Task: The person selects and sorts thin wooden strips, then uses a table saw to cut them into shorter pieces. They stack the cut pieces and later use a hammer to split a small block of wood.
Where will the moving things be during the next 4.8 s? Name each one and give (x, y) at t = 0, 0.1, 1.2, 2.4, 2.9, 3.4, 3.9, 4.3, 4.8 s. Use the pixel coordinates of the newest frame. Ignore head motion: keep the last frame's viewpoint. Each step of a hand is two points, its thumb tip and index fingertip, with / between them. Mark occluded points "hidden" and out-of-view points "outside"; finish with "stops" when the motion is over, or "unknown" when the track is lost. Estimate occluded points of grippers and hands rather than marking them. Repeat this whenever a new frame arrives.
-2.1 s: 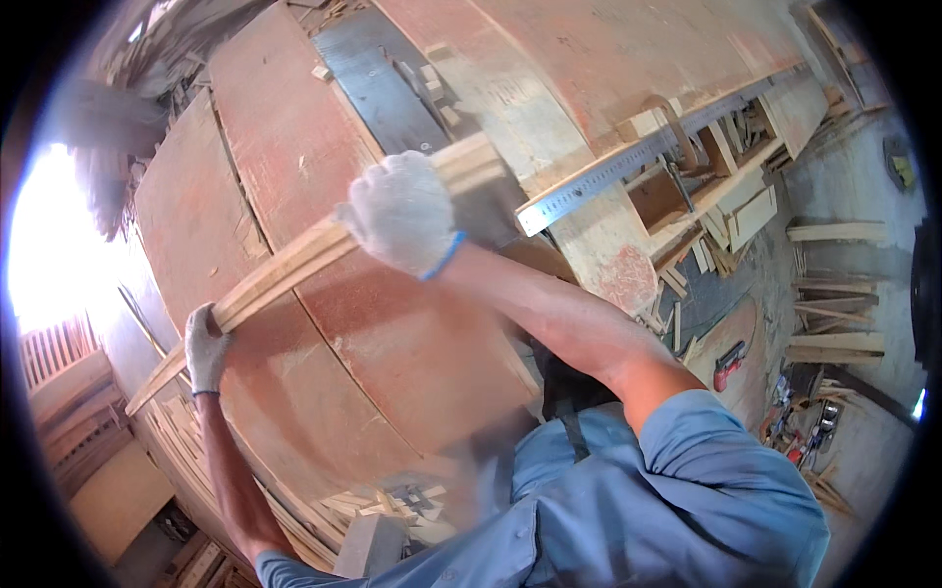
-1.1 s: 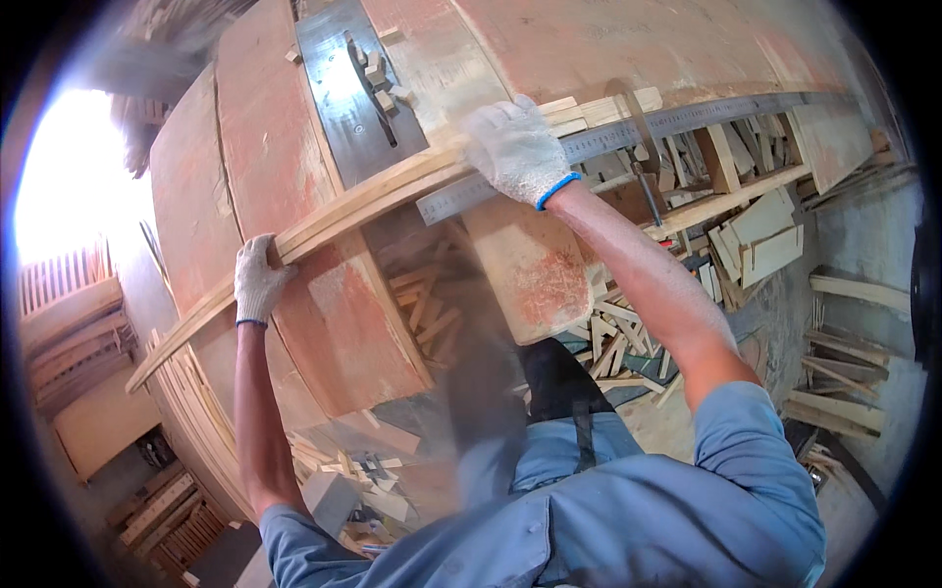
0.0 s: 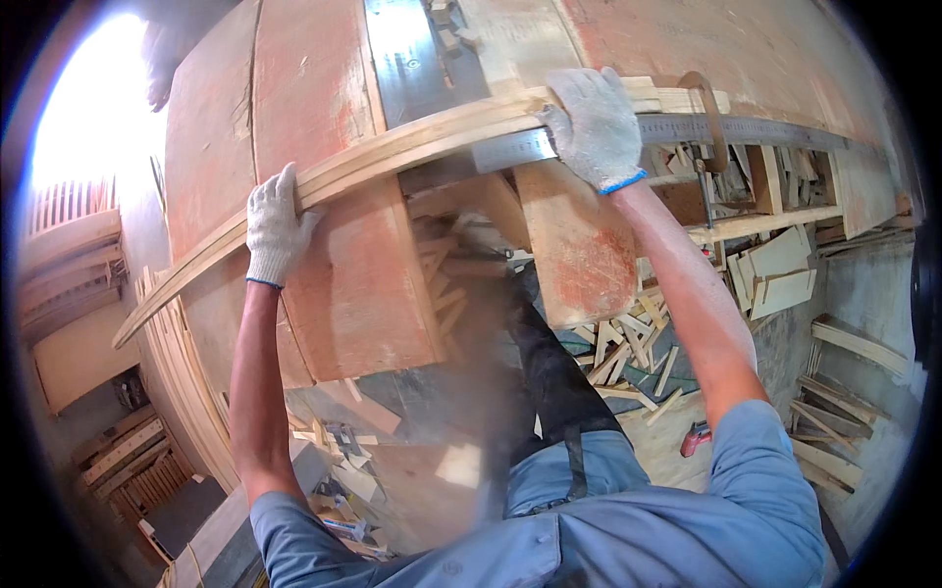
long bundle of wooden strips: (353, 166) (353, 167) (327, 159) (261, 297) (257, 282) (267, 269) (283, 267) (299, 257) (361, 183)
short bundle of wooden strips: hidden hidden hidden (543, 80) (553, 136) (638, 179) hidden hidden hidden
sliding saw fence with steel ruler and clamp: (684, 128) (680, 131) (679, 117) (675, 108) (694, 159) stops
left hand: (315, 208)/(288, 165) (316, 210)/(294, 169) (315, 183)/(296, 150) (316, 315)/(312, 279) (318, 310)/(314, 270) (324, 287)/(312, 244) (354, 271)/(334, 218) (438, 234)/(423, 174) (315, 227)/(296, 186)
right hand: (547, 110)/(553, 82) (550, 109)/(555, 81) (554, 84)/(556, 67) (547, 60)/(572, 68) (559, 112)/(588, 116) (675, 164)/(680, 162) (641, 316)/(657, 269) (541, 182)/(575, 176) (548, 109)/(565, 113)

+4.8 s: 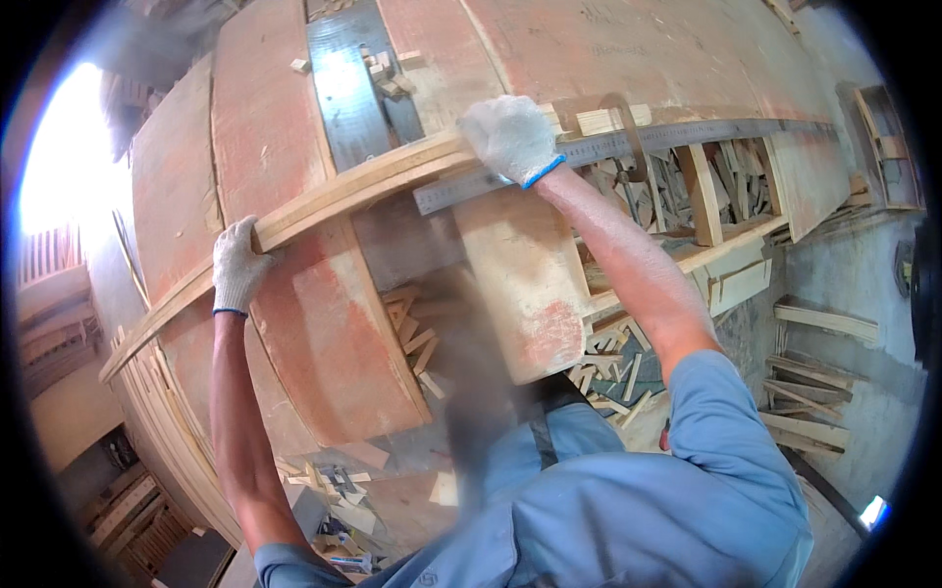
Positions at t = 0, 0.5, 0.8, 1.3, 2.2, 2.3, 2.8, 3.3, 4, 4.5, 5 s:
long bundle of wooden strips: (309, 209) (323, 212) (319, 209) (296, 217) (304, 187) (305, 185) (254, 289) (248, 294) (247, 256) stops
short bundle of wooden strips: hidden hidden hidden hidden hidden hidden (478, 99) (495, 175) (492, 163) (490, 156) (541, 150)
sliding saw fence with steel ruler and clamp: (611, 146) (611, 146) (607, 147) (601, 145) (597, 123) (600, 121) (597, 110) (614, 174) (620, 163) stops
left hand: (272, 255)/(254, 218) (291, 253)/(271, 220) (294, 245)/(273, 211) (295, 238)/(270, 206) (292, 213)/(271, 179) (298, 207)/(276, 176) (311, 290)/(299, 252) (309, 309)/(296, 264) (305, 251)/(287, 212) (305, 263)/(288, 221) (310, 261)/(293, 219)
right hand: (462, 124)/(479, 126) (492, 143)/(498, 123) (489, 145)/(504, 116) (493, 139)/(504, 117) (496, 109)/(504, 90) (495, 104)/(504, 87) (495, 75)/(516, 79) (520, 143)/(538, 147) (506, 150)/(527, 142) (510, 170)/(519, 138) (572, 200)/(595, 168)

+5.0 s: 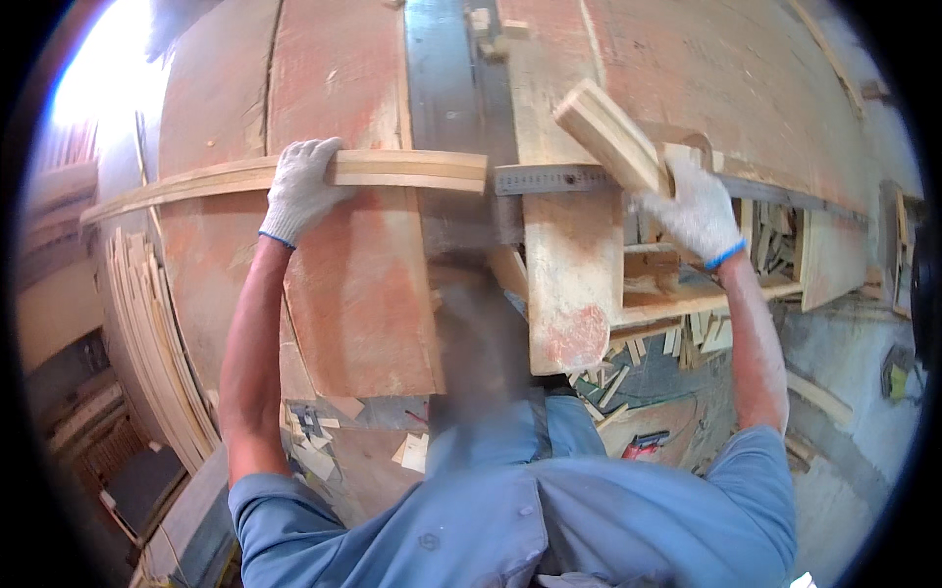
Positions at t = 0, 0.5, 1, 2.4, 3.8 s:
long bundle of wooden strips: (275, 172) (276, 166) (289, 226) (414, 141) (381, 136)
short bundle of wooden strips: (618, 141) (651, 373) hidden hidden hidden
sliding saw fence with steel ruler and clamp: (681, 181) (681, 181) (681, 181) (681, 181) (676, 162)
left hand: (343, 189)/(338, 141) (343, 180)/(338, 135) (383, 249)/(382, 201) (337, 179)/(329, 138) (351, 163)/(339, 115)
right hand: (637, 199)/(663, 176) (672, 372)/(687, 365) (502, 333)/(519, 265) (568, 134)/(583, 122) (589, 116)/(599, 110)

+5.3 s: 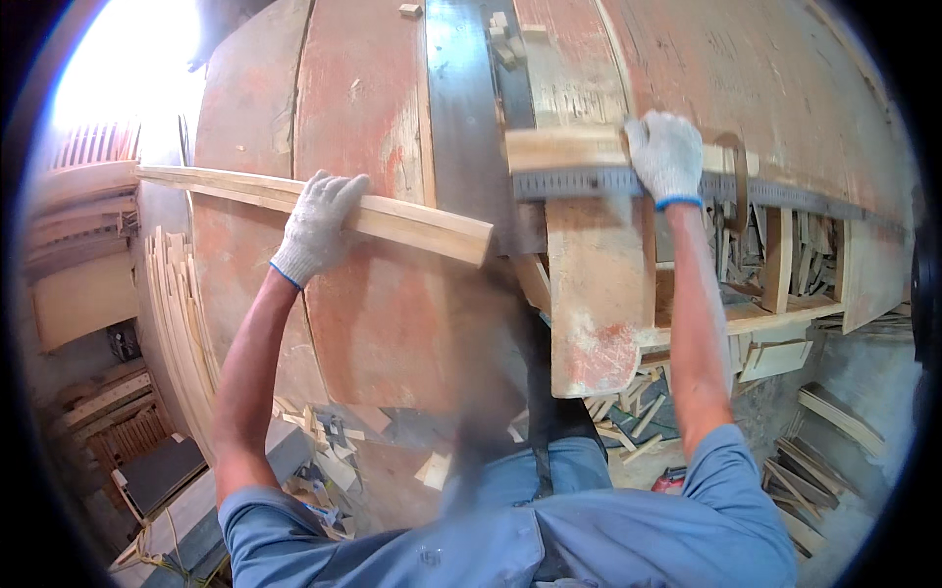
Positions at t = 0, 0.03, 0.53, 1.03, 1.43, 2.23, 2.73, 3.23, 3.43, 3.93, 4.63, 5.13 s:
long bundle of wooden strips: (302, 200) (304, 199) (308, 186) (312, 153) (304, 196) (369, 171) (435, 171) (430, 195) (428, 192) (414, 190) (407, 87) (394, 72)
short bundle of wooden strips: (589, 148) (591, 163) (593, 192) (591, 142) (697, 339) hidden hidden hidden hidden hidden hidden hidden
sliding saw fence with steel ruler and clamp: (709, 187) (712, 199) (715, 230) (720, 221) (720, 221) (720, 221) (720, 221) (720, 221) (719, 213) (713, 211) (696, 108) (693, 92)
left hand: (356, 233)/(364, 176) (354, 235)/(364, 176) (373, 214)/(378, 165) (381, 165)/(379, 112) (365, 223)/(365, 169) (354, 198)/(344, 142) (350, 201)/(348, 157) (365, 228)/(357, 190) (370, 222)/(360, 181) (369, 221)/(359, 179) (364, 121)/(358, 86) (370, 102)/(361, 71)
right hand: (625, 120)/(647, 135) (627, 134)/(650, 149) (627, 164)/(649, 175) (629, 175)/(638, 146) (744, 371)/(768, 319) (627, 186)/(638, 158) (587, 185)/(607, 155) (608, 186)/(628, 156) (614, 179)/(635, 153) (621, 171)/(634, 154) (601, 60)/(607, 55) (595, 42)/(605, 43)

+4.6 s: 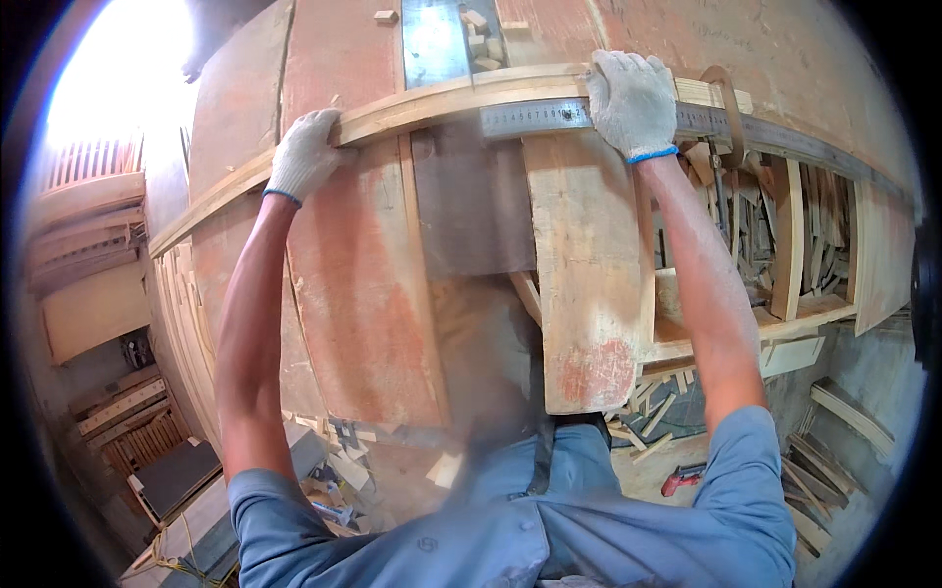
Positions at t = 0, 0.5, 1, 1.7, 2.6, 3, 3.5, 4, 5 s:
long bundle of wooden strips: (383, 118) (369, 100) (291, 222) (300, 224) (295, 195) (305, 201) (322, 222) (422, 192) (405, 204)
short bundle of wooden strips: hidden hidden (563, 62) (584, 198) (636, 190) hidden hidden hidden hidden
sliding saw fence with steel ruler and clamp: (699, 121) (697, 100) (698, 99) (720, 229) (719, 220) stops
left hand: (346, 151)/(337, 115) (350, 130)/(339, 97) (332, 236)/(339, 200) (339, 241)/(344, 207) (370, 200)/(362, 166) (373, 211)/(365, 166) (476, 210)/(463, 182) (348, 232)/(340, 184) (363, 232)/(350, 186)
right hand: (591, 73)/(599, 66) (585, 52)/(597, 50) (585, 38)/(609, 49) (610, 157)/(636, 171) (673, 260)/(698, 227) (687, 370)/(708, 332) (549, 192)/(580, 179) (594, 169)/(621, 172) (615, 171)/(633, 158)

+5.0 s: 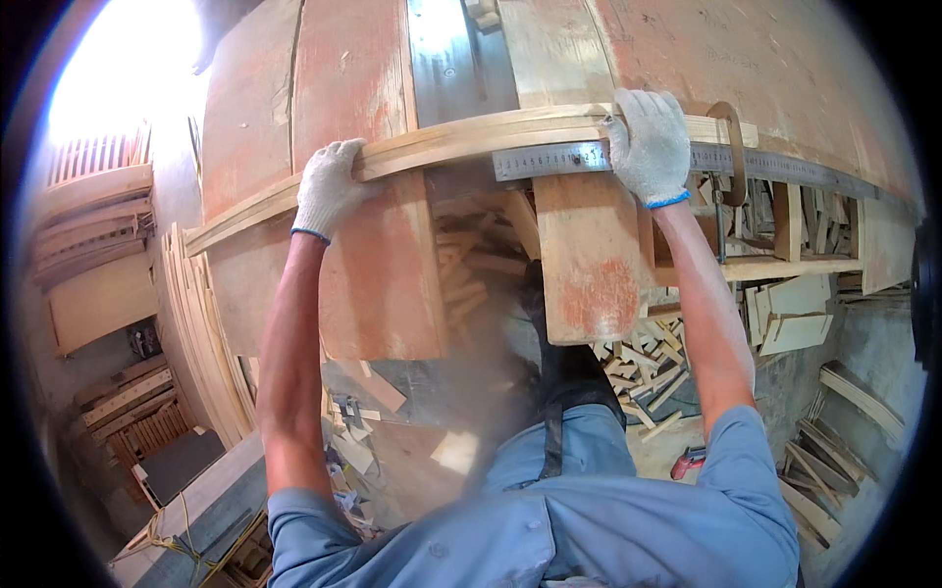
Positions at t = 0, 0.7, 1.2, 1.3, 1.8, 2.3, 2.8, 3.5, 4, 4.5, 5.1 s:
long bundle of wooden strips: (412, 150) (411, 67) (322, 122) (320, 146) (323, 180) (329, 156) (330, 169) (358, 176) (403, 112) (433, 123) (466, 126)
short bundle of wooden strips: hidden hidden (549, 22) (550, 23) (576, 138) (562, 119) (584, 77) hidden hidden hidden hidden
sliding saw fence with steel ruler and clamp: (706, 157) (680, 66) (674, 48) (677, 50) (708, 156) (706, 143) stops
left hand: (372, 185)/(360, 142) (360, 109)/(354, 73) (361, 129)/(358, 97) (354, 153)/(363, 125) (355, 206)/(365, 162) (369, 173)/(372, 130) (373, 188)/(371, 145) (432, 207)/(435, 147) (334, 158)/(328, 114) (379, 164)/(370, 120) (389, 173)/(380, 125)
right hand: (604, 116)/(620, 103) (581, 30)/(592, 25) (577, 3)/(600, 14) (581, 2)/(608, 15) (615, 110)/(637, 116) (580, 121)/(590, 92) (624, 126)/(644, 91) (547, 208)/(573, 167) (587, 101)/(608, 85) (600, 105)/(621, 98) (579, 103)/(593, 91)

